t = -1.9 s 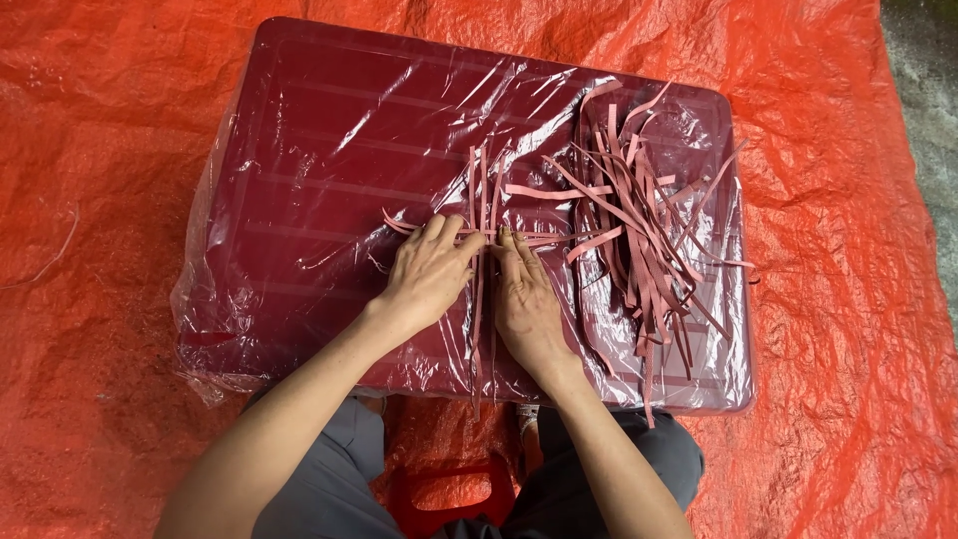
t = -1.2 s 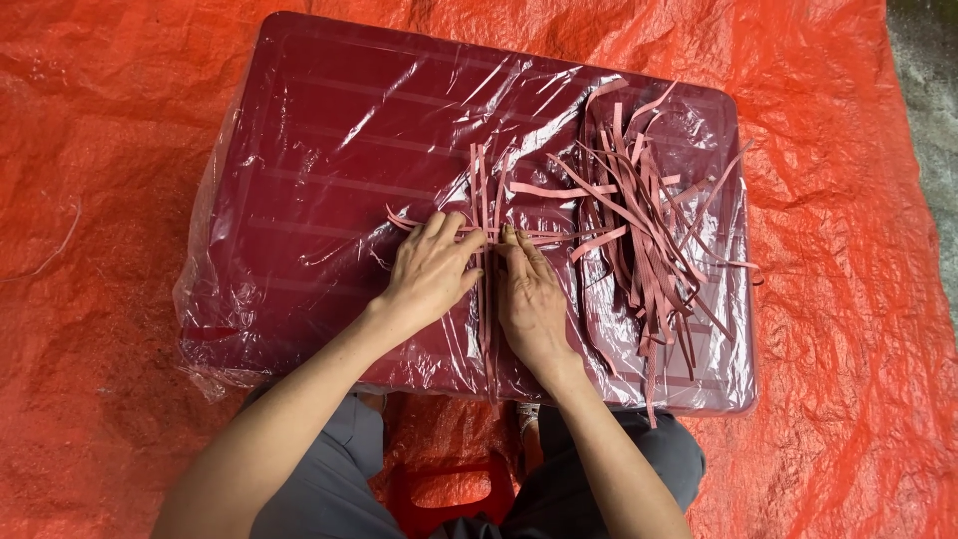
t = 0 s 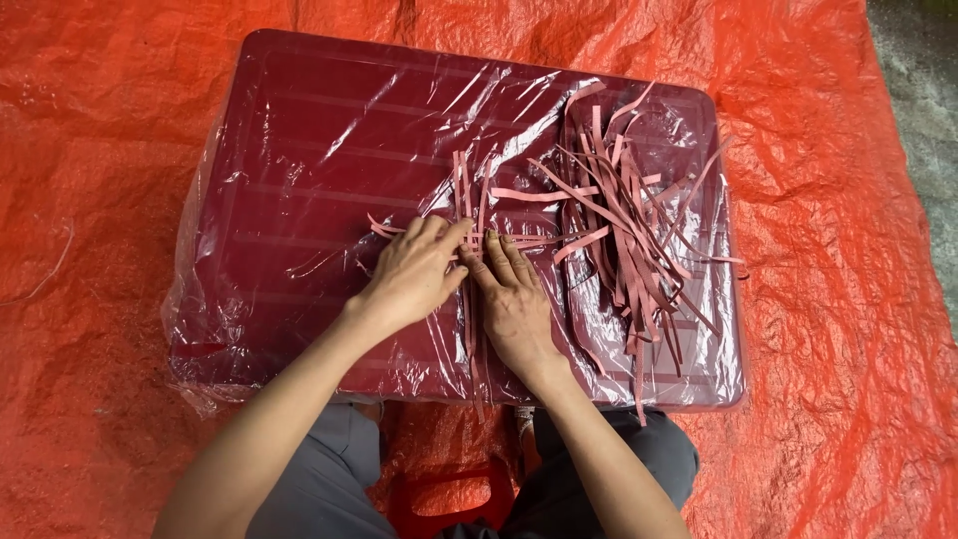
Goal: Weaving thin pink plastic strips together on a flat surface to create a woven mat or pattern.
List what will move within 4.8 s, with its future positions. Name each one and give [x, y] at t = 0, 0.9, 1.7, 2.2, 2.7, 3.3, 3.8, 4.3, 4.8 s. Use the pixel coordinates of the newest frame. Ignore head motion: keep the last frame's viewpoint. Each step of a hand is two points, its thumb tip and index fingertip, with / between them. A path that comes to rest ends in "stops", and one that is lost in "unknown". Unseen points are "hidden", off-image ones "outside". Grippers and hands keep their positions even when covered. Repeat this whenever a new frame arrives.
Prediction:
left hand: [453, 275]/[464, 234] [451, 230]/[478, 229] [448, 233]/[477, 224] [441, 234]/[474, 228] [443, 231]/[476, 232] [435, 237]/[479, 229] [440, 263]/[441, 250] [454, 266]/[466, 241] [454, 265]/[466, 239]

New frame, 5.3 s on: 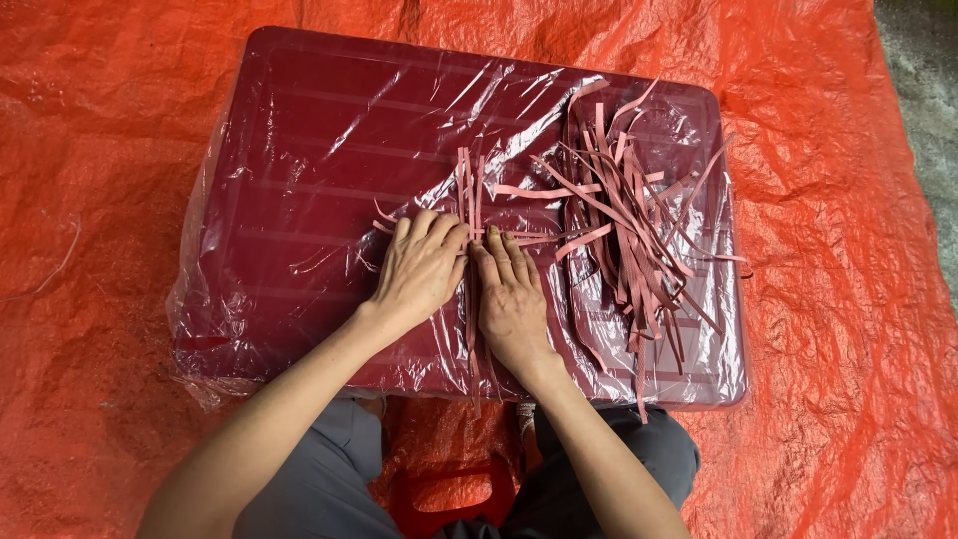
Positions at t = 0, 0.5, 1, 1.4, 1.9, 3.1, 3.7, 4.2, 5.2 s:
woven pink strip lattice: [474, 238] [471, 238] [471, 238] [474, 238] [481, 236] hidden [610, 258] stops
left hand: [457, 261]/[463, 232] [458, 261]/[465, 236] [457, 265]/[459, 230] [458, 266]/[460, 231] [459, 271]/[463, 231] [552, 213]/[564, 202] [542, 104]/[546, 98] [717, 230]/[713, 228] [672, 191]/[680, 193]
right hand: [498, 293]/[475, 249] [499, 293]/[473, 250] [503, 295]/[475, 248] [509, 298]/[470, 244] [503, 296]/[469, 246] [495, 284]/[480, 255] [537, 294]/[507, 237] [491, 304]/[484, 279] [499, 297]/[487, 267]

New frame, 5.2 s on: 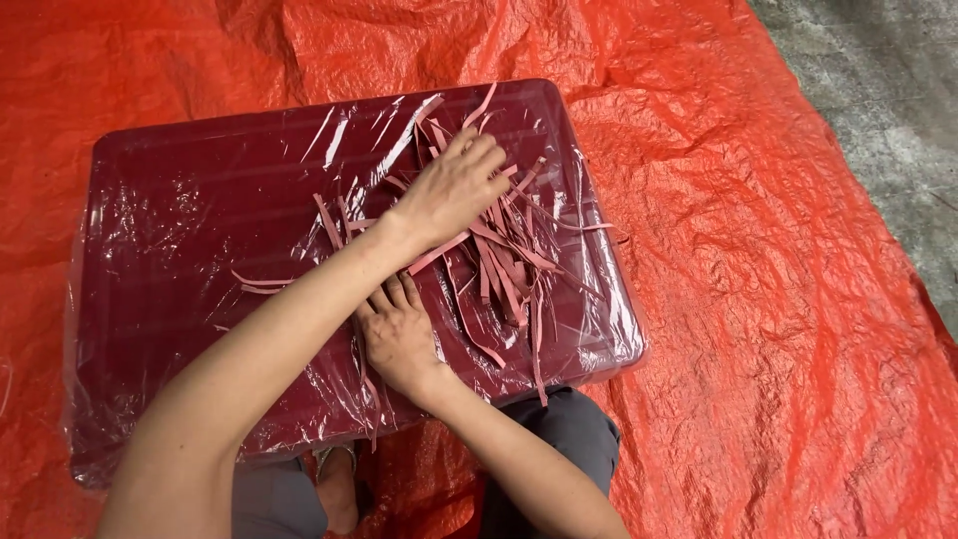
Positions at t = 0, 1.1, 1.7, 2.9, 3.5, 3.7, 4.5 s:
wide pink strip: hidden [456, 145] [447, 195] hidden [423, 183] stops
thin pink strip: hidden hidden hidden hidden [279, 226] [267, 205] [273, 204]
left hand: [489, 187]/[497, 187] [426, 165]/[443, 159] [432, 203]/[441, 203] [489, 213]/[493, 207] [259, 241]/[270, 231] [263, 217]/[271, 208] [262, 216]/[271, 208]
right hand: [374, 325]/[358, 300] [412, 295]/[392, 259] [458, 284]/[433, 245] [368, 324]/[348, 295] [366, 318]/[339, 285] [365, 320]/[329, 284] [357, 319]/[315, 282]

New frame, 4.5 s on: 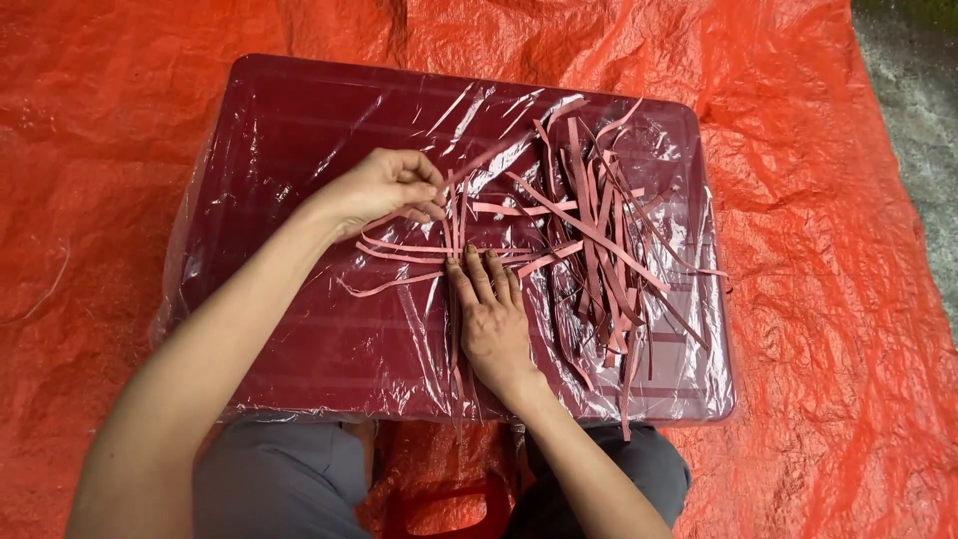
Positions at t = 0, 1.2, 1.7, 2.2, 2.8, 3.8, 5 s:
thin pink strip: [446, 183] [448, 199] [444, 213] [426, 221] hidden hidden [446, 200]
pile of pink strips: [602, 240] [602, 240] [602, 240] [602, 240] [602, 240] [598, 244] [624, 237]
left hand: [433, 193]/[442, 186] [440, 200]/[443, 198] [457, 188]/[446, 205] [408, 218]/[435, 206] [476, 210]/[495, 192] [539, 207]/[546, 192] [445, 219]/[449, 213]

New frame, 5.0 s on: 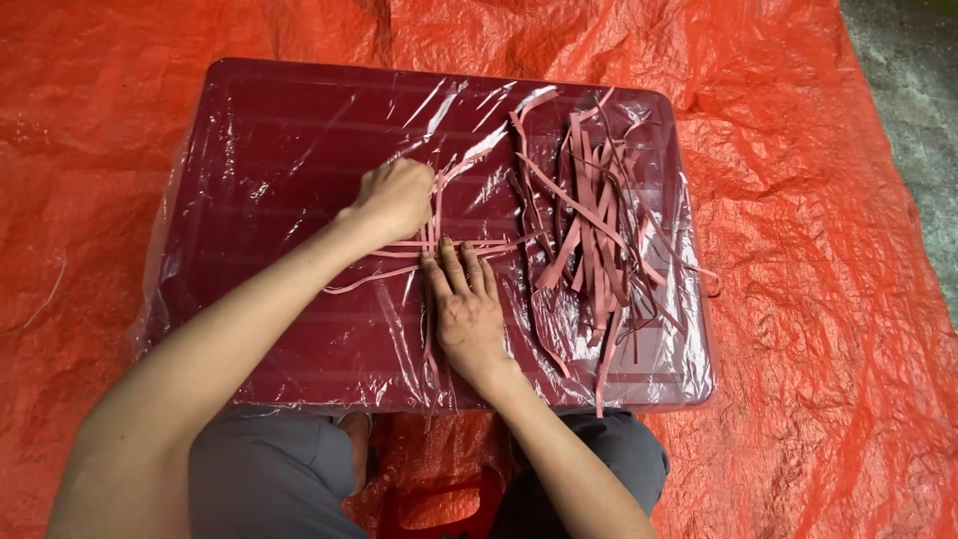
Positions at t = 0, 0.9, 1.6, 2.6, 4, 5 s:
thin pink strip: [419, 195] [398, 212] [389, 216] [394, 223] [404, 229] [408, 238]
left hand: [418, 213]/[423, 208] [385, 223]/[405, 191] [400, 219]/[411, 214] [448, 249]/[452, 230] [405, 264]/[423, 229] [387, 260]/[424, 236]

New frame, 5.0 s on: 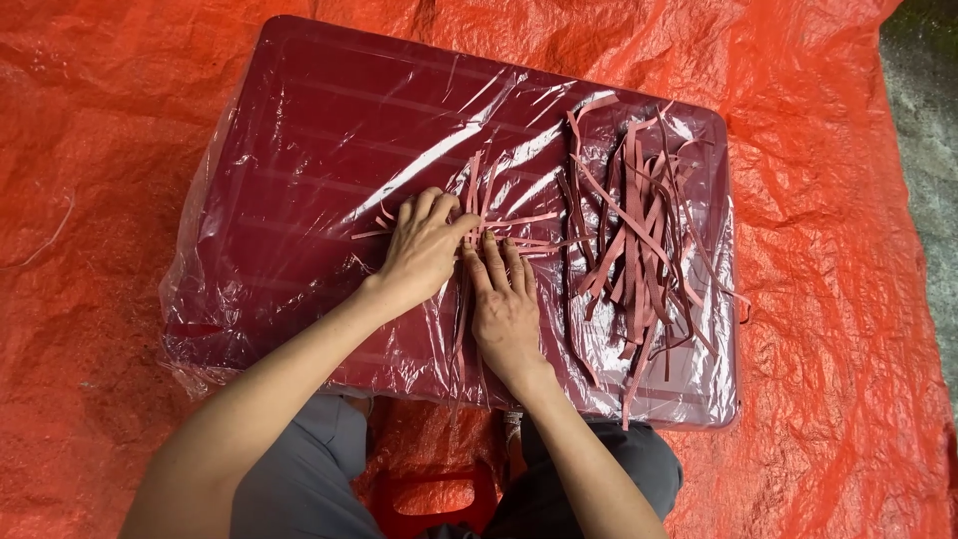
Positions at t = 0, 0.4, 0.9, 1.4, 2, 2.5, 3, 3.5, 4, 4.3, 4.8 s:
left hand: [432, 246]/[472, 226] [454, 245]/[483, 224] [454, 250]/[482, 231] [461, 251]/[482, 237] [456, 256]/[483, 237] stops
right hand: [492, 303]/[468, 255] [496, 307]/[473, 258] [494, 306]/[474, 262] [493, 304]/[471, 260] [492, 302]/[471, 257] [504, 312]/[484, 244] [502, 308]/[485, 245] [494, 304]/[473, 249] stops

